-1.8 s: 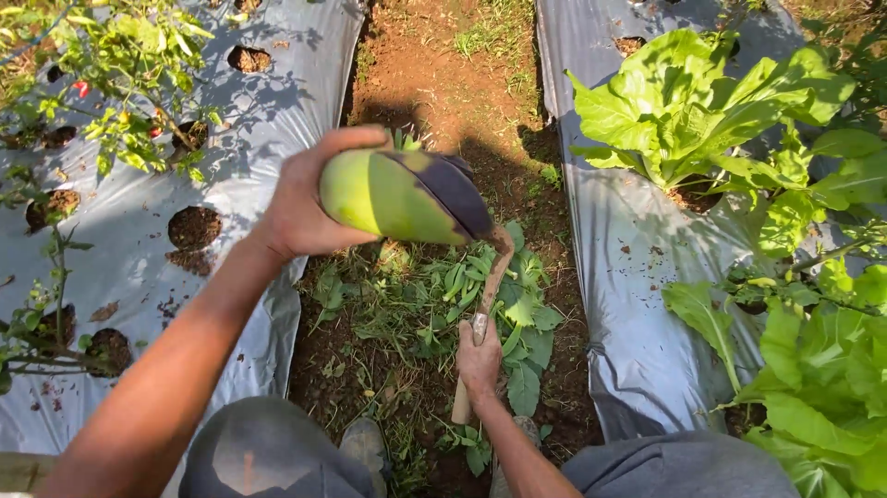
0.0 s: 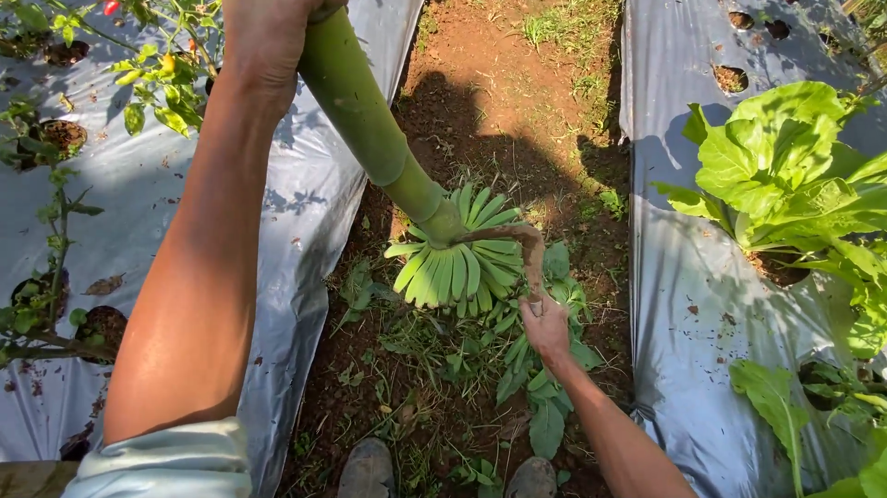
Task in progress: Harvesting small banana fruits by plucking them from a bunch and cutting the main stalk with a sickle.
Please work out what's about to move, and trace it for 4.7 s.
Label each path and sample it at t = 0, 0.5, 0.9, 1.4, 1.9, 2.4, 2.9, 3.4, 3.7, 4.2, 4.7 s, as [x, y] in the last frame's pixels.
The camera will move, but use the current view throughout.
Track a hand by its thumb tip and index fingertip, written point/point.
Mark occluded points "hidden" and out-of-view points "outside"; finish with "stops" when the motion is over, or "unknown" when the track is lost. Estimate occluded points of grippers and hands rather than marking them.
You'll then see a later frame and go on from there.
green banana stalk: hidden [406, 163] [413, 164] [414, 167] [414, 166] [407, 159] [409, 166] [422, 166] [426, 166] [440, 168] [448, 173]
fan-shaped cluster of green bananas: hidden [454, 270] [451, 263] [449, 260] [445, 260] [445, 256] [441, 261] [448, 262] [455, 268] [466, 267] [473, 268]
right hand: [523, 300]/[525, 314] [522, 301]/[523, 292] [518, 296]/[520, 291] [516, 299]/[525, 313] [530, 293]/[533, 308] [516, 306]/[521, 317] [524, 309]/[524, 318] [525, 302]/[530, 325] [524, 300]/[525, 305] [532, 295]/[531, 291] [533, 301]/[533, 299]

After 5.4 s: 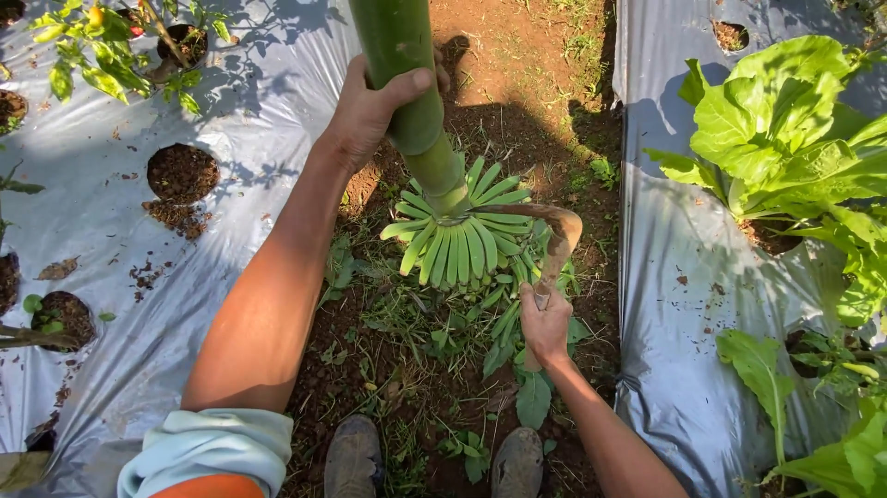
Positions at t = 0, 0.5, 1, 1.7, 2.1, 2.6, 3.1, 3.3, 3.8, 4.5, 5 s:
green banana stalk: [424, 141] [436, 145] [450, 145] [448, 144] [444, 142] [440, 148] [438, 141] [433, 140] [420, 133] [425, 146] [414, 137]
sickle with wooden handle: [557, 256] [545, 268] [527, 241] [534, 253] [513, 232] [514, 246] [535, 240] [580, 243] [541, 230] [527, 237] [576, 230]
fan-shaped cluster of green bananas: [453, 249] [446, 245] [456, 238] [450, 241] [445, 236] [443, 249] [445, 241] [438, 240] [433, 239] [434, 240] [438, 248]
left hand: [435, 76]/[444, 74] [458, 15]/[404, 12] [490, 17]/outside [487, 31]/outside [485, 35]/outside [474, 32]/outside [480, 51]/[457, 20] [475, 59]/[456, 30] [453, 62]/[441, 38] [459, 3]/outside [440, 44]/[412, 29]
right hand: [525, 286]/[533, 312] [530, 291]/[527, 299] [526, 260]/[529, 262] [525, 265]/[531, 269] [516, 264]/[523, 262] [521, 267]/[528, 259] [529, 261]/[532, 272] [550, 253]/[557, 276] [523, 259]/[529, 278] [519, 264]/[521, 271] [538, 253]/[541, 272]

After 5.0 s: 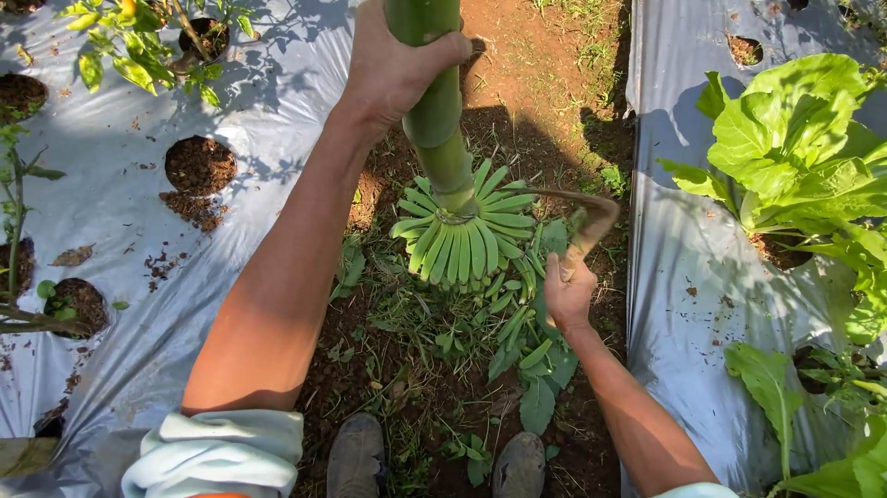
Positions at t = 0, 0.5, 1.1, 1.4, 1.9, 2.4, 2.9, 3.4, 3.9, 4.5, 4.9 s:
green banana stalk: [438, 138] [434, 142] [437, 140] [439, 141] [438, 143] [438, 141] [438, 135] [440, 129] [400, 153] [294, 349] [316, 385]
sickle with wooden handle: [589, 235] [557, 250] [530, 248] [570, 242] [575, 252] [573, 258] [570, 289] [566, 313] stops
fan-shaped cluster of green bananas: [457, 249] [456, 251] [458, 253] [457, 246] [455, 247] [456, 251] [461, 246] [463, 244] [440, 258] [483, 344] [493, 331]
left hand: [469, 46]/[441, 30] [464, 43]/[432, 25] [469, 42]/[430, 2] [467, 39]/[428, 3] [472, 41]/[436, 2] [470, 42]/[442, 35] [471, 42]/[443, 32] [473, 43]/[445, 25] [431, 118]/[405, 96] [288, 337]/[248, 324] outside/[214, 488]
right hand: [550, 257]/[552, 277] [533, 279]/[533, 295] [524, 274]/[525, 280] [535, 268]/[536, 286] [541, 284]/[539, 298] [537, 290]/[543, 309] [539, 305]/[542, 308] [486, 265]/[529, 236] [434, 280]/[455, 257] [485, 335]/[492, 315] [493, 320]/[501, 305]

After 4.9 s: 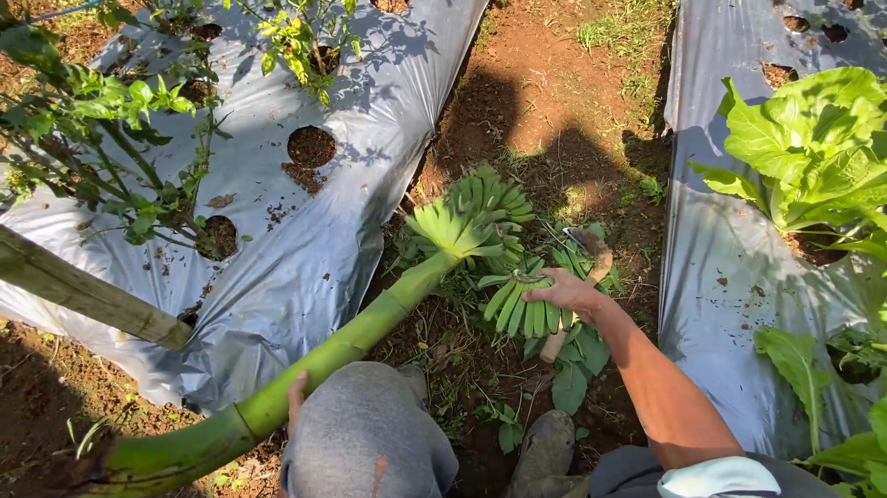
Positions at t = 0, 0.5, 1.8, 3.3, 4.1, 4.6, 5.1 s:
green banana stalk: [374, 321] [427, 293] [444, 246] stops
fan-shaped cluster of green bananas: [527, 304] [533, 310] [515, 248] [480, 249] [481, 252] [485, 269] [479, 268]
left hand: [287, 394]/[288, 394] [295, 397]/[304, 387] [521, 239]/[514, 248] [471, 240]/[474, 240] [472, 241]/[475, 239] [476, 256]/[478, 255] [469, 253]/[468, 251]
right hand: [526, 292]/[535, 284] [545, 296]/[550, 288] [517, 198]/[519, 191] [565, 218]/[569, 207] [565, 287]/[583, 282] [565, 252]/[578, 248] [577, 205]/[583, 209]

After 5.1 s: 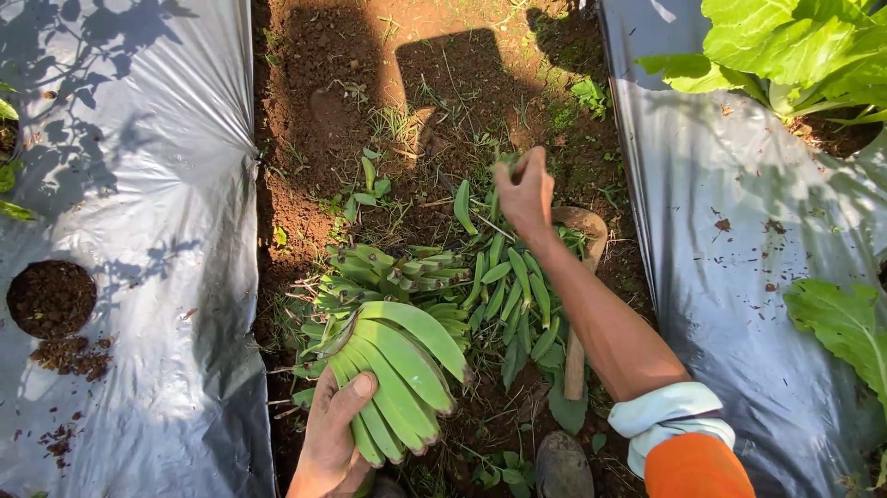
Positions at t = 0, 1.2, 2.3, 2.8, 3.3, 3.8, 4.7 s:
fan-shaped cluster of green bananas: [395, 373] [436, 367] [439, 366] [394, 382] [402, 371] [411, 377] [500, 375]
left hand: [367, 377]/[374, 336] [417, 372]/[418, 332] [424, 371]/[432, 351] [373, 372]/[382, 365] [378, 363]/[385, 357] [387, 369]/[394, 365] [437, 398]/[379, 369]
right hand: [502, 166]/[512, 168] [507, 273]/[494, 250] [493, 318]/[509, 315] [525, 279]/[538, 272] [482, 284]/[488, 289] [478, 301]/[482, 305] [558, 362]/[486, 346]

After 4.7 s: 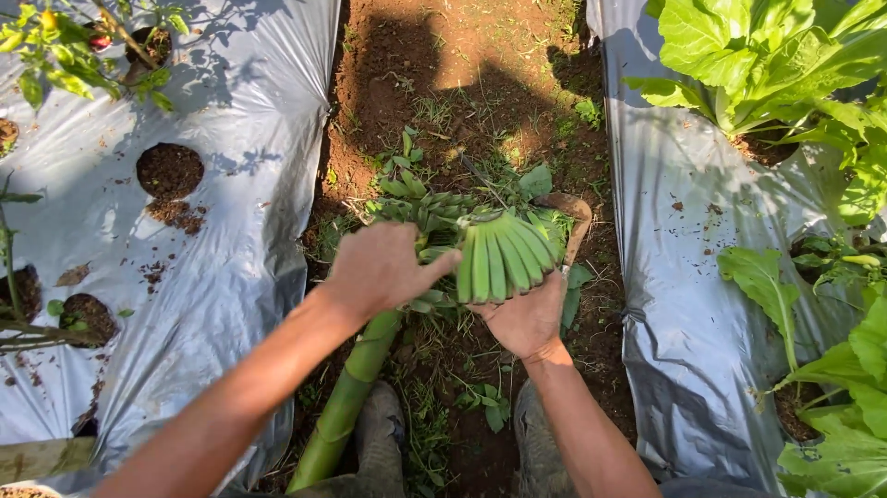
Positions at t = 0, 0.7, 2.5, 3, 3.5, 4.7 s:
green banana stalk: [381, 325] [388, 288] hidden hidden [179, 423] hidden
fan-shaped cluster of green bananas: [502, 256] [554, 258] [502, 272] [501, 275] [514, 258] [363, 250]
small pale green banana: [540, 225] [540, 225] [540, 225] [540, 225] [540, 225] [546, 193]
left hand: [457, 254]/[411, 250] [405, 345]/[386, 329] unknown
right hand: [544, 247]/[494, 234] [602, 251]/[544, 230] [538, 271]/[499, 259] [537, 263]/[497, 263] [531, 253]/[520, 247] [549, 192]/[550, 189]

